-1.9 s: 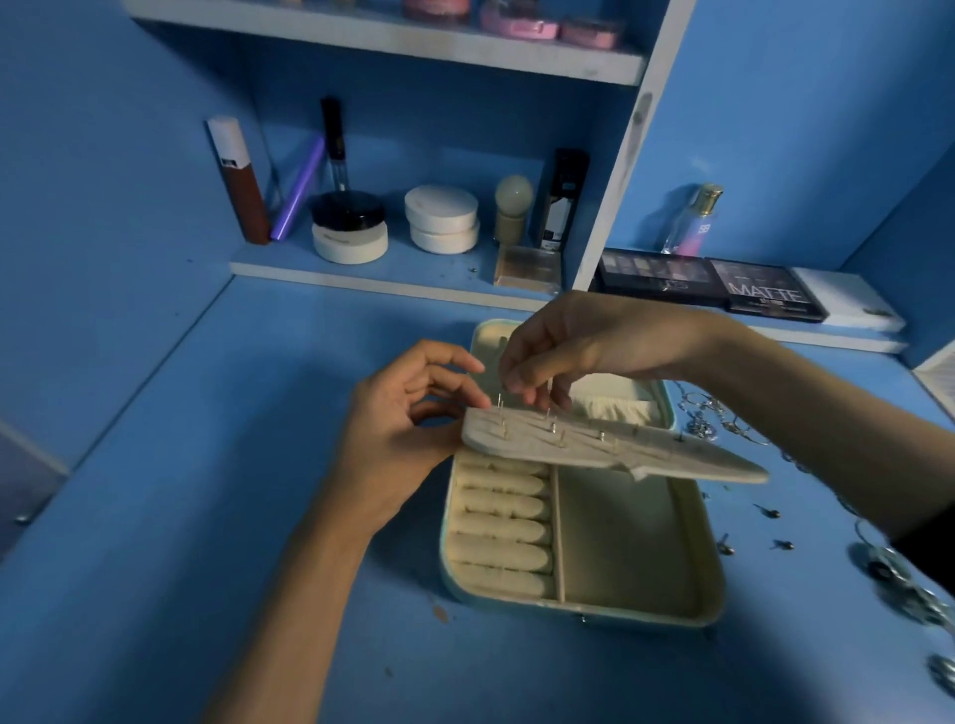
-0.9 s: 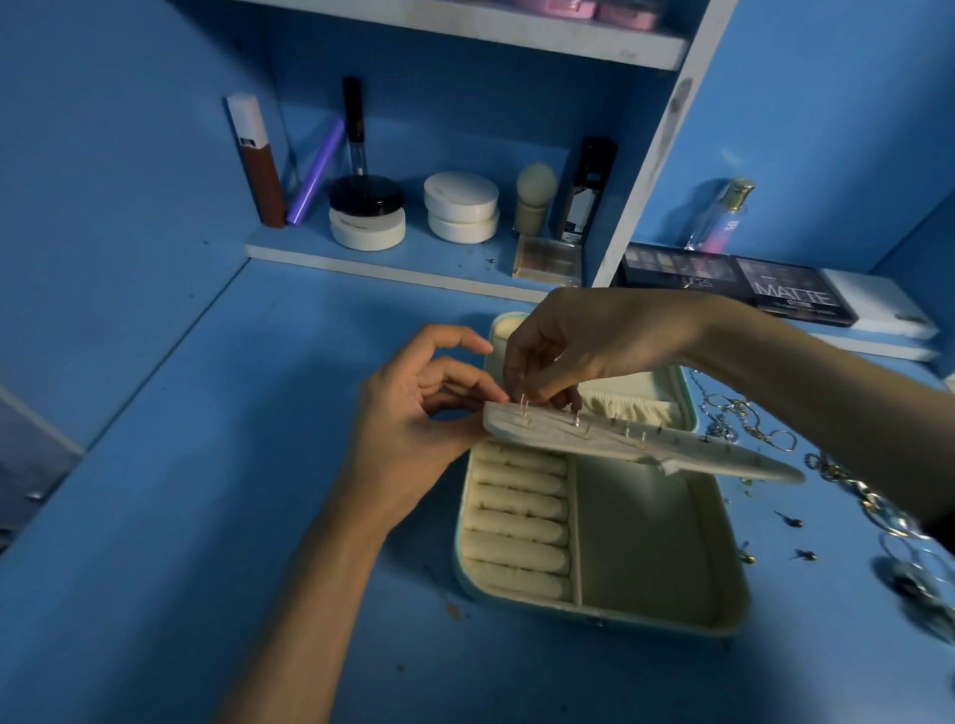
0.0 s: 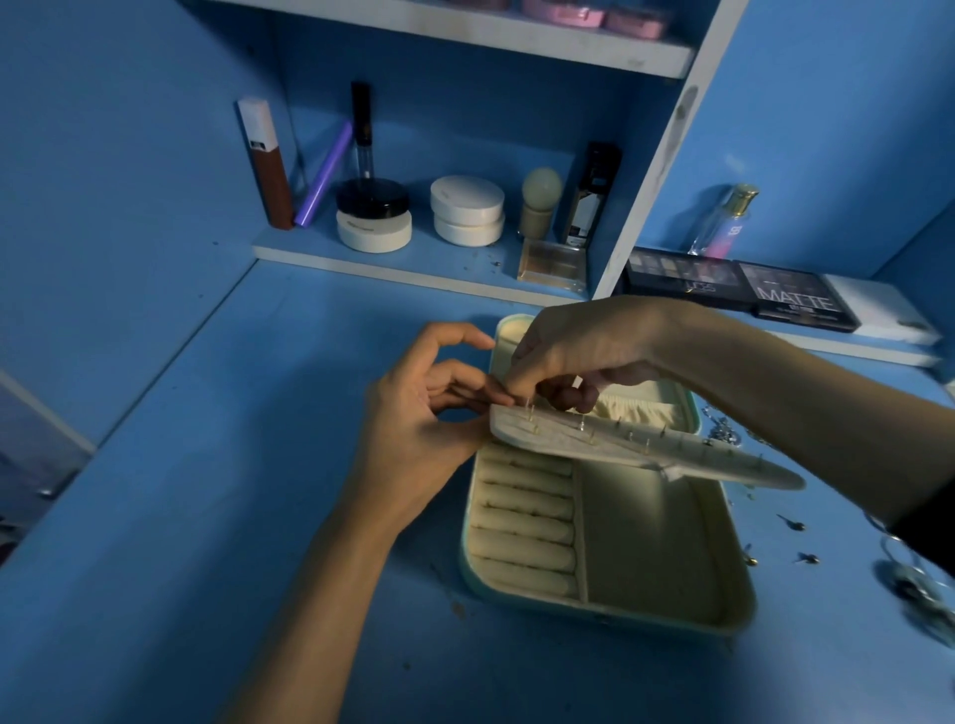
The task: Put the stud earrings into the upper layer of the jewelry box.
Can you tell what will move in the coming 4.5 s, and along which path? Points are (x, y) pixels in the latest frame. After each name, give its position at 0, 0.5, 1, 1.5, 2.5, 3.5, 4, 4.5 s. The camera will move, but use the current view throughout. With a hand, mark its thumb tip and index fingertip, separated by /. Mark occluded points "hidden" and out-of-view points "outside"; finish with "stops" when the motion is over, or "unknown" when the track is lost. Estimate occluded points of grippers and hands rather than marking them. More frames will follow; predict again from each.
cream earring holder panel of the jewelry box: (636, 446) (643, 405) (618, 347) (608, 346) (605, 347) (609, 343) stops
small silver stud earring: (749, 558) (749, 558) (749, 558) (749, 558) (758, 563) (563, 400) (563, 397) (559, 384)
left hand: (533, 424)/(500, 345) (530, 410)/(502, 346) (527, 388)/(510, 349) (505, 370)/(511, 343) stops
right hand: (508, 409)/(527, 402) (631, 376)/(624, 386) (750, 380)/(716, 378) (751, 466)/(736, 467) (744, 563)/(744, 561) (565, 397)/(574, 405) (564, 392)/(567, 403) (561, 372)/(562, 379)

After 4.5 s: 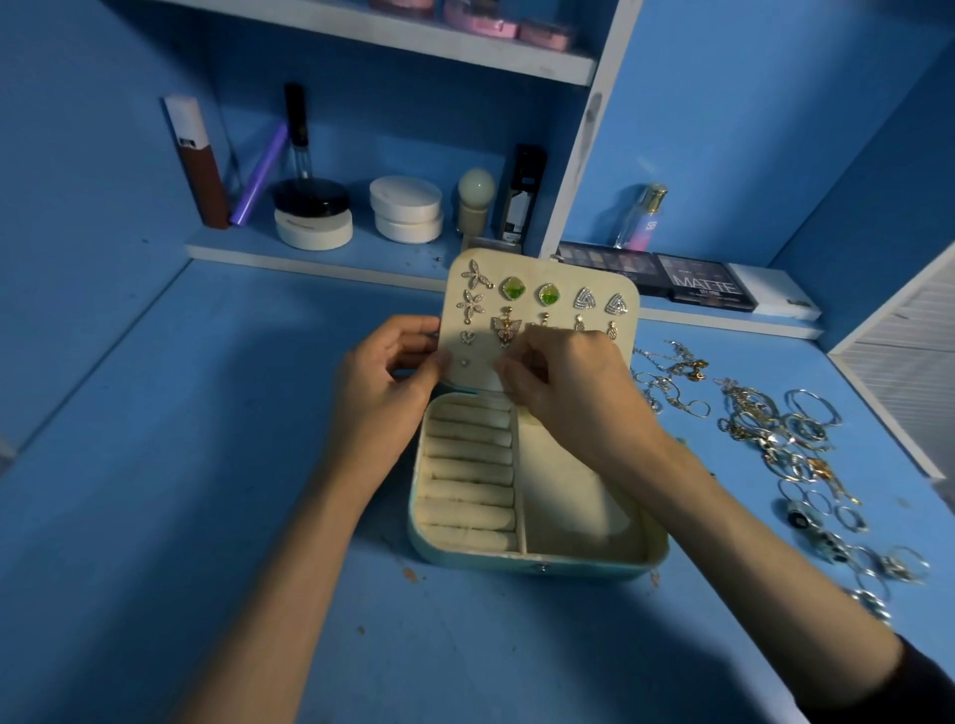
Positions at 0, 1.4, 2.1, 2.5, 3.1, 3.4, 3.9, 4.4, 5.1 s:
cream earring holder panel of the jewelry box: (539, 319) (536, 326) (536, 325) (536, 326) (551, 338) (559, 369) (563, 415) stops
left hand: (450, 352)/(449, 323) (446, 353)/(451, 325) (454, 353)/(450, 323) (499, 377)/(456, 312) (510, 375)/(453, 333) (507, 388)/(457, 349) (469, 413)/(464, 360) (481, 411)/(468, 361) (483, 405)/(465, 361)
right hand: (498, 351)/(500, 358) (687, 443)/(677, 441) (673, 429)/(672, 432) (680, 437)/(676, 436) (683, 400)/(678, 400) (615, 317)/(604, 318) (512, 374)/(509, 377) (513, 377)/(507, 383) (504, 385)/(497, 393)

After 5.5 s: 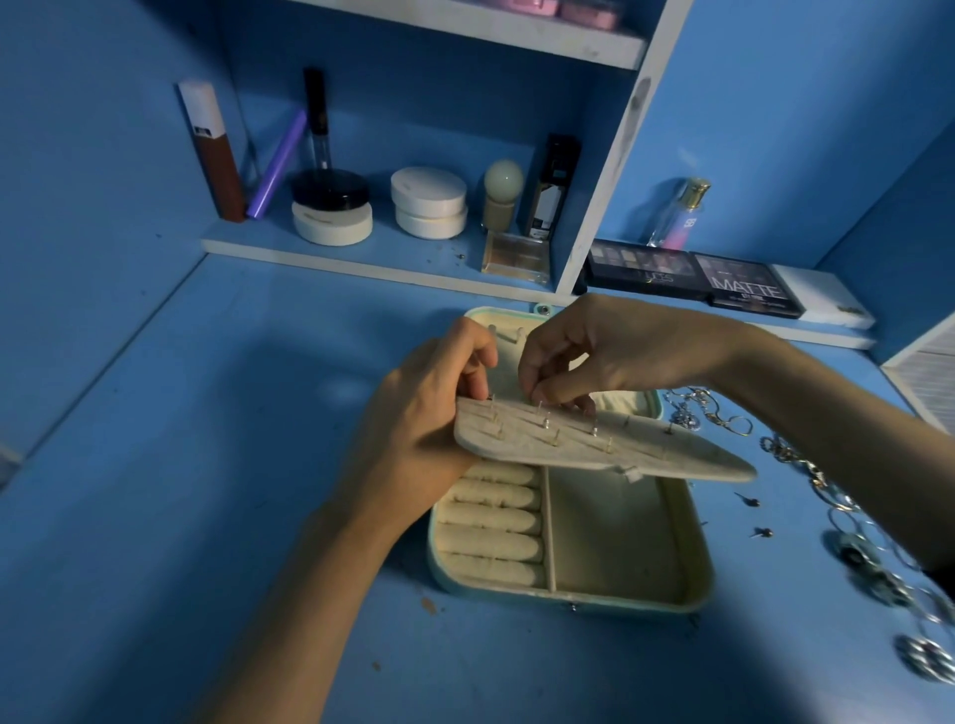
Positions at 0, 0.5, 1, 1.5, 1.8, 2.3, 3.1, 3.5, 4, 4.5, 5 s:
cream earring holder panel of the jewelry box: (597, 439) (600, 416) (584, 344) (569, 337) stops
small silver stud earring: (701, 525) (701, 525) (701, 525) (701, 525) (701, 525) (700, 521) (572, 390) stops
left hand: (505, 422)/(491, 373) (533, 419)/(488, 357) (539, 389)/(478, 329) (491, 362)/(482, 310) (488, 360)/(479, 308) (489, 361)/(483, 312) stops
right hand: (538, 398)/(530, 405) (548, 387)/(534, 379) (678, 383)/(642, 377) (697, 414)/(670, 395) (696, 522)/(694, 511) (693, 520)/(693, 523) (580, 396)/(576, 391) (573, 388)/(571, 385) (612, 378)/(595, 371) (714, 445)/(706, 447) (726, 458)/(719, 456)

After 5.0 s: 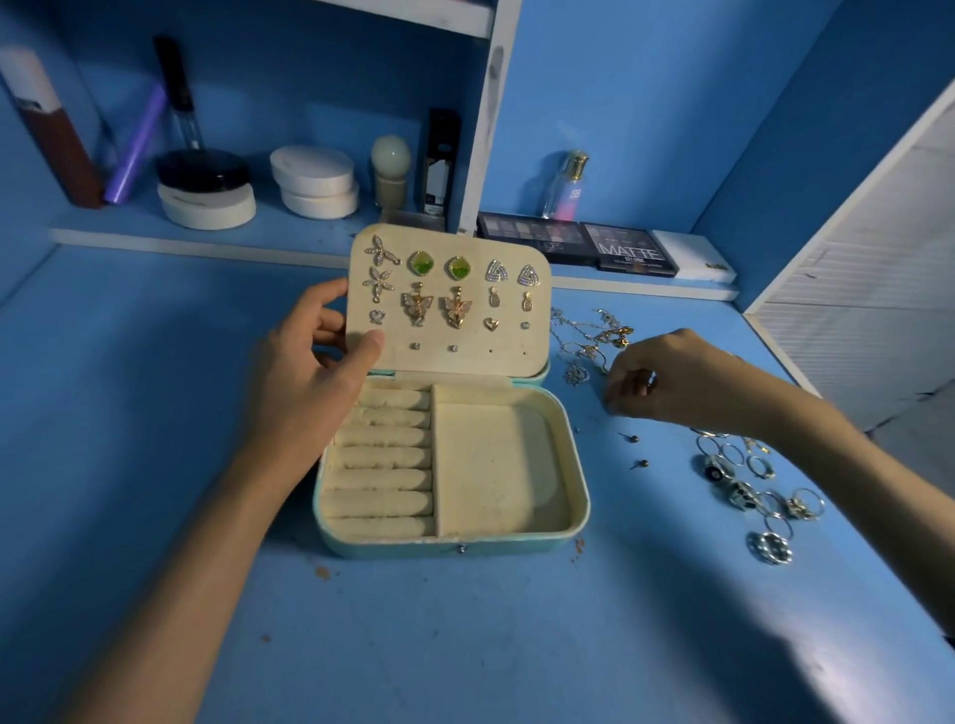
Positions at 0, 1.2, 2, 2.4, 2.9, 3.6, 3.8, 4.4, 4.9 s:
cream earring holder panel of the jewelry box: (449, 302) (450, 301) (448, 300) (451, 299) (453, 298) (460, 321) (466, 364) (460, 402) (460, 403)
left hand: (379, 329)/(369, 283) (378, 329)/(366, 281) (378, 326)/(366, 280) (379, 326)/(368, 279) (437, 353)/(458, 321) (443, 372)/(457, 357) (453, 363)/(445, 345) (431, 423)/(446, 352) (432, 427)/(444, 354)
right hand: (610, 403)/(605, 402) (594, 399)/(581, 394) (590, 393)/(594, 395) (502, 256)/(499, 259) (487, 252)/(485, 252) (520, 301)/(517, 296) (522, 388)/(525, 375) (479, 352)/(474, 363) (466, 362)/(458, 371)

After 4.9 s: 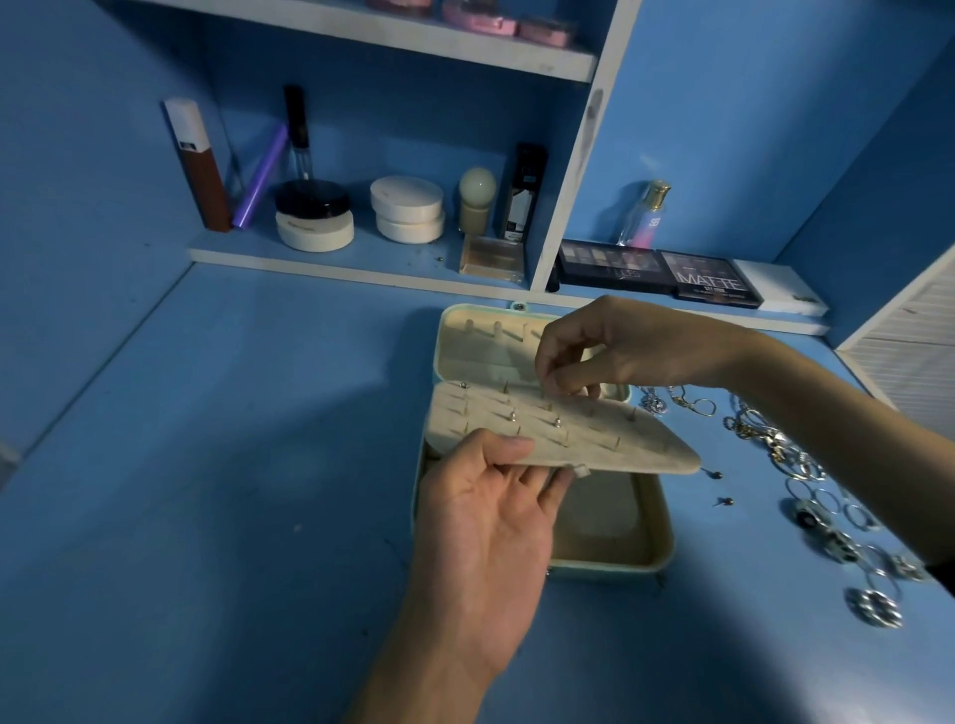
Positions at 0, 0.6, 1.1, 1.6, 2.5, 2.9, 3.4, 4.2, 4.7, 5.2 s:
cream earring holder panel of the jewelry box: (555, 427) (553, 432) (554, 432) (552, 436) (548, 395) (563, 348) (542, 328) stops
small dark stud earring: (725, 500) (725, 500) (725, 500) (725, 500) (725, 500) (725, 500) (725, 500) (727, 503) (670, 421) (580, 382)
left hand: (535, 449)/(535, 378) (536, 446)/(537, 373) (535, 447)/(529, 373) (535, 434)/(529, 360) (480, 362)/(524, 366) (481, 362)/(456, 311) (452, 354)/(470, 308) (447, 353)/(455, 304) stops
right hand: (551, 386)/(544, 394) (549, 391)/(539, 393) (550, 392)/(541, 397) (547, 397)/(541, 404) (577, 432)/(587, 379) (577, 320)/(593, 308) (617, 296)/(616, 249) (713, 492)/(700, 490) (665, 418)/(665, 420) (590, 379)/(595, 386)

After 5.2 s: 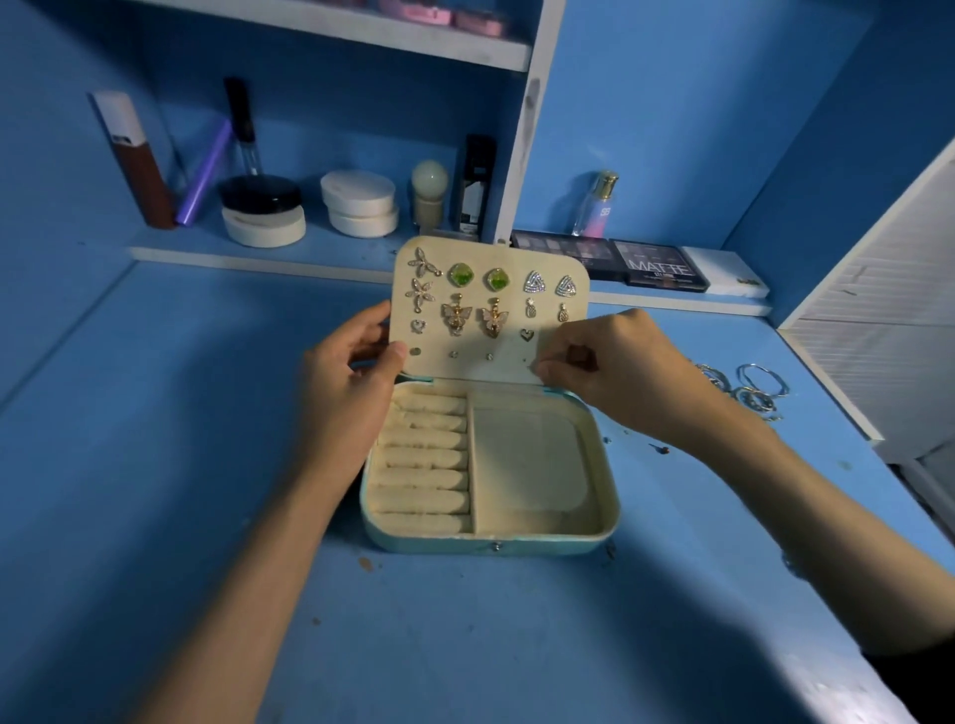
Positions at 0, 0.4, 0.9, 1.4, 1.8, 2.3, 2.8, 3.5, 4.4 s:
right hand: (540, 362)/(547, 370) (532, 364)/(537, 369) (525, 357)/(529, 353) (604, 408)/(597, 410) (609, 443)/(602, 442) (602, 440)/(596, 440) (603, 423)/(601, 427) (601, 415)/(594, 415) (599, 412)/(591, 411)

